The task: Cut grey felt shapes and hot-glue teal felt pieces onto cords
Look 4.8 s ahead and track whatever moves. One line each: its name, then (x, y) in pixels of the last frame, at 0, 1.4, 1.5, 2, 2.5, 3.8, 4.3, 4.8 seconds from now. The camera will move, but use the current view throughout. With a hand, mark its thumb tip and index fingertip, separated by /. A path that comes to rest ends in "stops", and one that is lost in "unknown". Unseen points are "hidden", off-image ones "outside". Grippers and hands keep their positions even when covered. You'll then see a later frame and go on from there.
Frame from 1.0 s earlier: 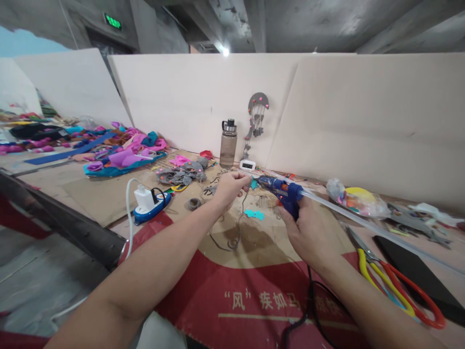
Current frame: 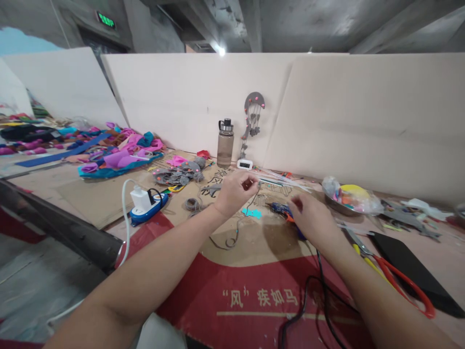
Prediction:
teal felt piece on grey cord: (259, 181) (271, 199) (271, 198) (272, 199) (272, 199) (273, 200) (274, 201) (275, 204)
left hand: (254, 185)/(258, 186) (269, 199)/(271, 198) (269, 198)/(270, 197) (270, 198)/(271, 199) (269, 195)/(270, 196) (274, 196)/(272, 198) stops
right hand: (287, 203)/(293, 209) (273, 200)/(276, 203) (274, 200)/(275, 203) (276, 200)/(277, 203) (276, 200)/(278, 201) (276, 198)/(278, 205) (278, 198)/(283, 195) (278, 200)/(278, 206)

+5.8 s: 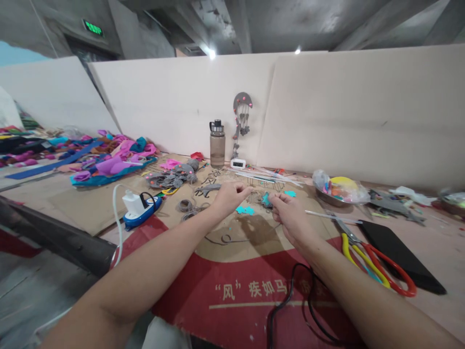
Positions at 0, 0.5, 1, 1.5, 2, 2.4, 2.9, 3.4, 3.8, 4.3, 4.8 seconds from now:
left hand: (253, 188)/(242, 199) (240, 189)/(231, 192) (238, 191)/(230, 193) (239, 189)/(230, 193) (241, 188)/(231, 193) (244, 192)/(233, 194) (245, 192)/(235, 195) (260, 190)/(261, 195) (260, 196)/(262, 197) (261, 200)/(262, 200) (256, 196)/(256, 197)

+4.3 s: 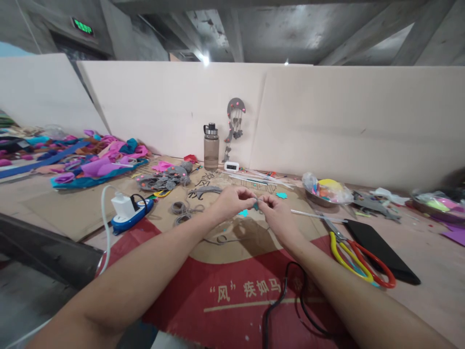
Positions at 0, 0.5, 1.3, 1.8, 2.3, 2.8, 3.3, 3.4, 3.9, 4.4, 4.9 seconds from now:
blue hot glue gun: hidden hidden hidden hidden (276, 211) (276, 200) (275, 180) (273, 182) stops
teal felt piece on grey cord: (256, 205) (253, 199) (255, 203) (255, 198) (242, 181) (234, 176) (237, 180) stops
left hand: (255, 201)/(256, 201) (250, 197)/(249, 198) (256, 198)/(256, 201) (253, 195)/(254, 197) (242, 179)/(241, 181) (232, 173)/(232, 175) (236, 176)/(236, 180) stops
right hand: (258, 201)/(260, 208) (255, 200)/(256, 197) (258, 200)/(259, 204) unknown

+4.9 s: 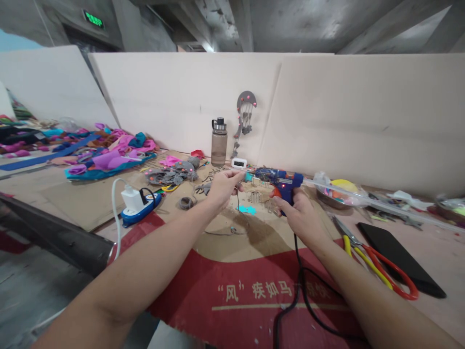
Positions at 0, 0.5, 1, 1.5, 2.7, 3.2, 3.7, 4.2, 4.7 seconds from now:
blue hot glue gun: (284, 182) (284, 182) (284, 183) (284, 183) (284, 183) (287, 210) (272, 208) stops
teal felt piece on grey cord: (248, 176) (248, 177) (248, 177) (249, 177) (246, 175) (250, 178) (263, 188) (263, 191) (265, 193)
left hand: (245, 173)/(246, 177) (246, 173)/(246, 177) (247, 172)/(246, 177) (247, 173)/(246, 177) (245, 171)/(243, 176) (247, 176)/(248, 179) (260, 186)/(260, 187) (264, 187)/(262, 190) (268, 190)/(266, 193)
right hand: (275, 194)/(277, 191) (274, 194)/(277, 192) (275, 194)/(279, 193) (273, 195)/(279, 194) (275, 196)/(280, 192) (286, 208)/(294, 212) (261, 197)/(270, 190) (268, 190)/(268, 190) (270, 190)/(270, 194)

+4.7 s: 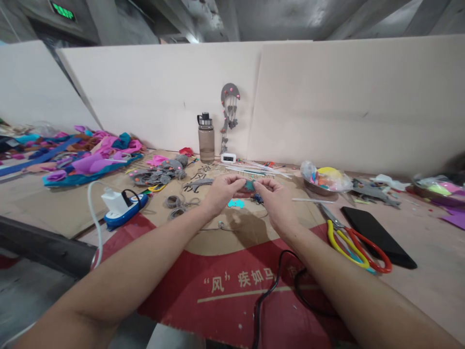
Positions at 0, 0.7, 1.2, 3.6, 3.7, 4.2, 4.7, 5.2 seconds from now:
blue hot glue gun: (258, 199) (258, 199) (258, 199) (273, 175) (275, 169) (265, 172) (263, 176) (264, 176)
teal felt piece on grey cord: (249, 185) (251, 190) (239, 181) (219, 165) (224, 168) (232, 169) stops
left hand: (251, 182)/(250, 185) (251, 188)/(252, 188) (238, 180)/(237, 182) (220, 161)/(216, 165) (224, 164)/(219, 168) (231, 167)/(230, 171) stops
right hand: (254, 182)/(255, 186) (252, 184)/(254, 189) (249, 192)/(248, 192) (267, 190)/(269, 184) (265, 185)/(270, 175) (257, 187)/(260, 182) stops

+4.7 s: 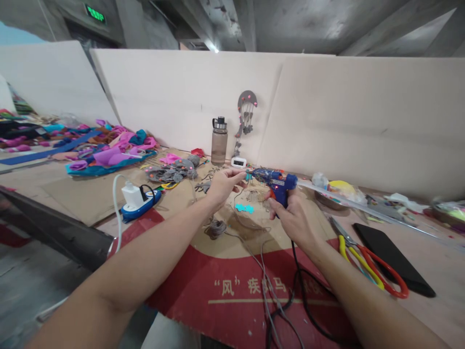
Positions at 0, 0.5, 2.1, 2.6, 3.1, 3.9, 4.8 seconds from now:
blue hot glue gun: (279, 184) (280, 184) (286, 183) (269, 207) stops
teal felt piece on grey cord: (248, 176) (248, 176) (244, 171) (252, 176) (261, 183) (263, 186) (262, 189)
left hand: (248, 174)/(247, 175) (248, 174)/(246, 174) (243, 169)/(240, 172) (250, 175)/(250, 176) (259, 183)/(259, 185) (264, 184)/(262, 183) (265, 187)/(262, 189)
right hand: (270, 195)/(272, 189) (270, 196)/(272, 191) (277, 193)/(279, 191) (280, 197)/(288, 198) (263, 193)/(273, 187) (268, 190)/(268, 190) (267, 189)/(268, 195)

